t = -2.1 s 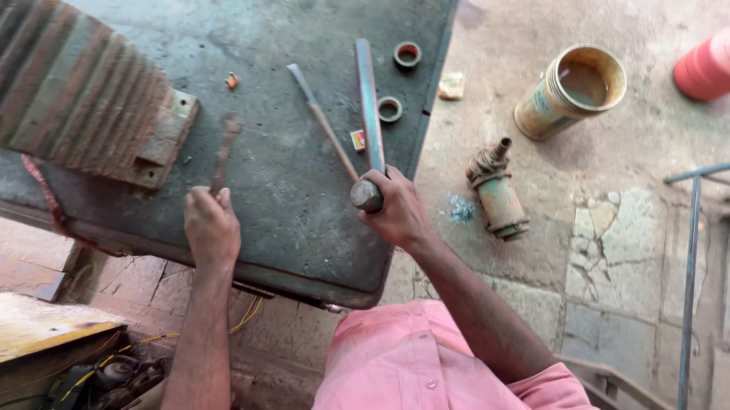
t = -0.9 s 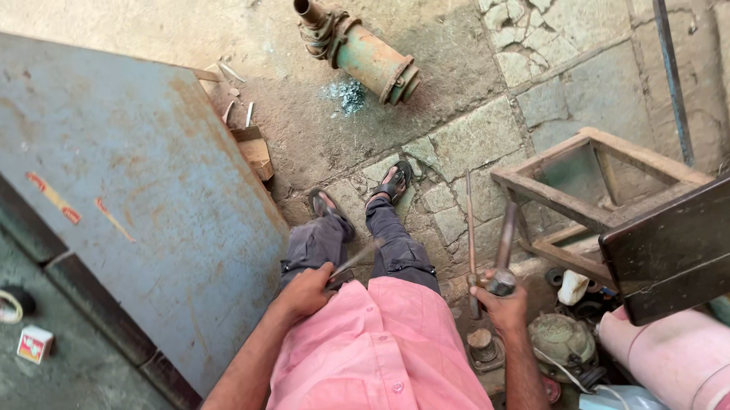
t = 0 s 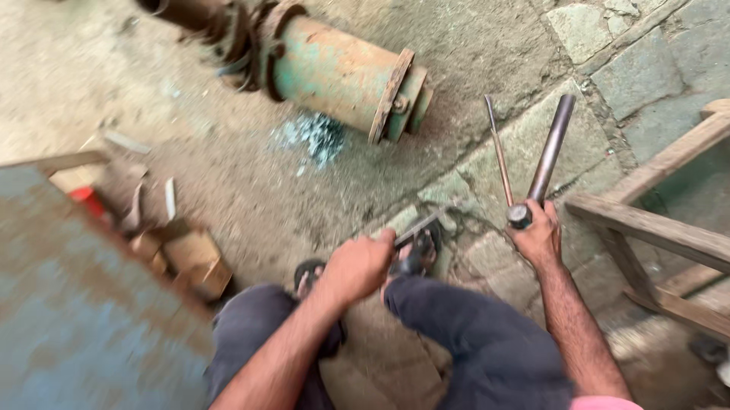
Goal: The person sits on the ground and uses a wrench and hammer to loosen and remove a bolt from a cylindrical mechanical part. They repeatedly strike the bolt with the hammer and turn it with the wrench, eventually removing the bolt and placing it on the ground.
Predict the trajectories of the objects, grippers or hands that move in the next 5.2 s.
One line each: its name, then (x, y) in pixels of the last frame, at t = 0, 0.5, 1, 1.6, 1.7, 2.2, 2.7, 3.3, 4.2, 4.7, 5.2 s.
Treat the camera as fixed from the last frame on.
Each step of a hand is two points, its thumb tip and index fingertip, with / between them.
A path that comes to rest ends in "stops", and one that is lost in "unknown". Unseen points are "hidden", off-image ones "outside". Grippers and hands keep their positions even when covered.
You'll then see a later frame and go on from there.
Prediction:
steel-handled hammer: (545, 165) (534, 162) (512, 177) stops
long thin rusty chisel: (501, 157) (494, 153) (480, 153) stops
open-ended steel wrench: (417, 225) (413, 200) (410, 179) (435, 187) (455, 182) (428, 168) (413, 160) (415, 152) (418, 156) (402, 148) (397, 133)
short flat black chisel: (401, 240) (383, 210) (402, 199) (420, 210) (444, 209) stops
rusty green cylindrical pump: (314, 66) (314, 66) (314, 66) (314, 66) (314, 66) (314, 66) (325, 85) (327, 83) hidden hidden (301, 64)
left hand: (390, 256)/(386, 240) (375, 214)/(374, 206) (395, 209)/(394, 205) (427, 198)/(419, 215) (442, 198)/(447, 212) (354, 136)/(337, 131) (347, 126)/(332, 120) (345, 117)/(327, 110) unknown
right hand: (508, 222)/(518, 202) (505, 216)/(507, 199) (436, 213)/(435, 192) (459, 200)/(467, 179) (462, 197)/(455, 183) (418, 179)/(424, 151) (406, 175)/(414, 154) (412, 169)/(426, 140) (405, 158)/(421, 129) (386, 170)/(406, 146) (388, 144)/(410, 121)

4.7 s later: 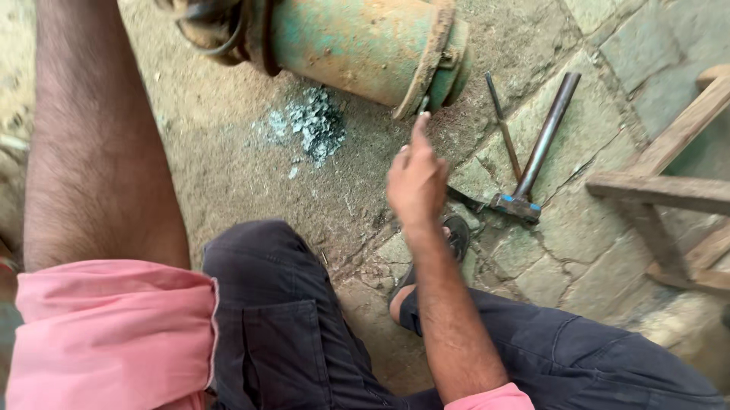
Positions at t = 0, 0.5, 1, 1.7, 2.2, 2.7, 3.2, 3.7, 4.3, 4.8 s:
open-ended steel wrench: (421, 123) (418, 102) (426, 130) (452, 88) (449, 66) (426, 99) (437, 115) (514, 121) (547, 84) (539, 84)
rusty green cylindrical pump: hidden (291, 29) (269, 28) (251, 36) (254, 34) (276, 39) (280, 35) (265, 38) stops
right hand: (403, 152)/(425, 121) (406, 117)/(434, 86) (420, 132)/(442, 107) (450, 127)/(456, 93) (463, 110)/(470, 71) (431, 118)/(437, 80) (437, 121)/(455, 83) (517, 129)/(503, 113) (528, 69)/(513, 59) (510, 71)/(495, 63)

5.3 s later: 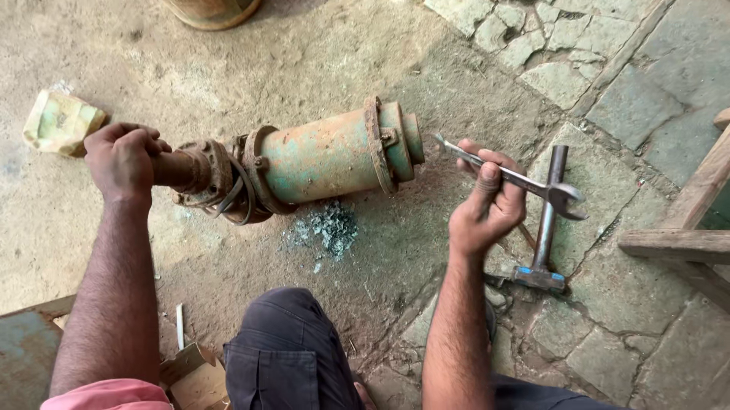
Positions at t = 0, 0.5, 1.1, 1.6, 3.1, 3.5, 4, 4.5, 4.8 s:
open-ended steel wrench: (508, 175) (483, 171) (447, 164) (459, 176) (483, 181) (492, 194) (497, 194) (469, 189) (463, 187)
rusty green cylindrical pump: (285, 165) (285, 165) (287, 165) (286, 163) (283, 167) (277, 169) (270, 168) stops
left hand: (146, 142)/(152, 134) (145, 142)/(150, 136) (143, 141)/(151, 134) (143, 136)/(151, 130) (140, 144)/(144, 134) (131, 144)/(130, 127) (120, 145)/(119, 129) (113, 147)/(116, 138) (112, 146)/(114, 135)
right hand: (470, 164)/(460, 157) (461, 165)/(450, 159) (436, 158)/(427, 155) (446, 166)/(439, 168) (449, 169)/(447, 164) (454, 179)/(452, 175) (458, 188)/(455, 181) (444, 183)/(437, 175) (441, 181)/(434, 175)

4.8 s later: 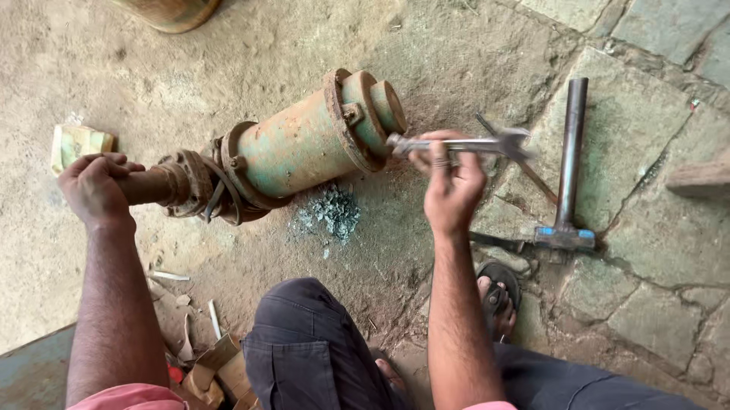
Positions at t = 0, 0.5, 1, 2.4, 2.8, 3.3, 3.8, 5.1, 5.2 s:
open-ended steel wrench: (459, 145) (457, 160) (475, 167) (419, 143) (403, 135) (418, 135) (435, 143) (445, 162) (459, 169)
right hand: (432, 142)/(425, 137) (438, 156)/(438, 147) (440, 159)/(441, 155) (411, 142)/(408, 142) (399, 138)/(394, 137) (406, 137)/(403, 140) (414, 141)/(412, 135) (409, 157)/(401, 152) (413, 156)/(405, 151)

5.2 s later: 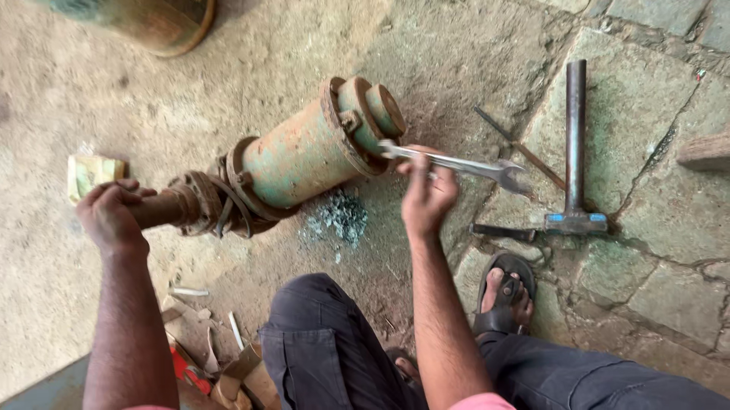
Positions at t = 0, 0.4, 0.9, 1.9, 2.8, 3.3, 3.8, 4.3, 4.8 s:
open-ended steel wrench: (454, 164) (427, 159) (431, 167) (409, 225) stops
short flat black chisel: (503, 232) (503, 232) (503, 232) (499, 215) (379, 170) (351, 196) (386, 162) (409, 146) (478, 150)
right hand: (413, 154)/(405, 149) (409, 158)/(400, 152) (411, 167)/(403, 166) (506, 217)/(512, 208) (385, 183)/(379, 187) (374, 197)/(374, 202) (402, 179)/(400, 177) (413, 175)/(411, 178) (432, 173)/(424, 173)

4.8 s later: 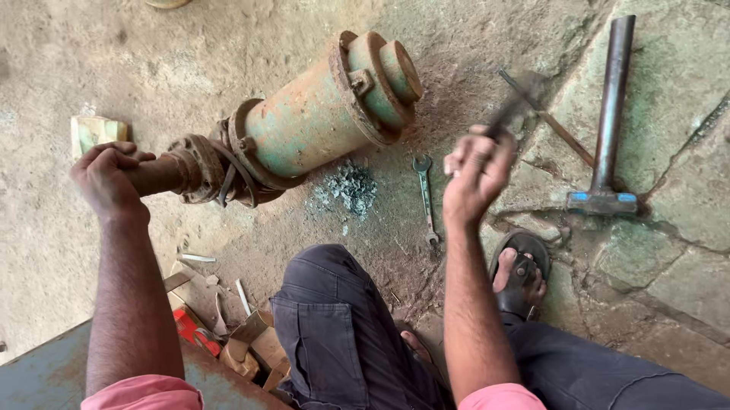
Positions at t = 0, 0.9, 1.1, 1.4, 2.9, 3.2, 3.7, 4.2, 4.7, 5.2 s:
short flat black chisel: (504, 116) (445, 108) (430, 106) (391, 134) (434, 114) (391, 125) (395, 122) (423, 116) outside (475, 46)
rusty green cylindrical pump: (274, 134) (274, 135) (274, 134) (276, 136) (275, 133) (277, 135) (276, 134) (280, 131) (286, 123) (286, 127)
left hand: (128, 162)/(126, 151) (131, 159)/(127, 146) (131, 160)/(128, 147) (131, 157)/(127, 143) (131, 155)/(130, 144) (132, 156)/(129, 146) (131, 157)/(128, 145) (138, 150)/(139, 138) (151, 129)/(151, 113) (145, 128)/(146, 117)
right hand: (449, 142)/(440, 142) (445, 148)/(437, 151) (434, 145)/(428, 148) (426, 145)/(424, 149) (445, 143)/(439, 148) (425, 137)/(420, 141) (412, 140)/(410, 144) (434, 135)/(424, 136) (507, 39)/outside (521, 66)/(517, 53)

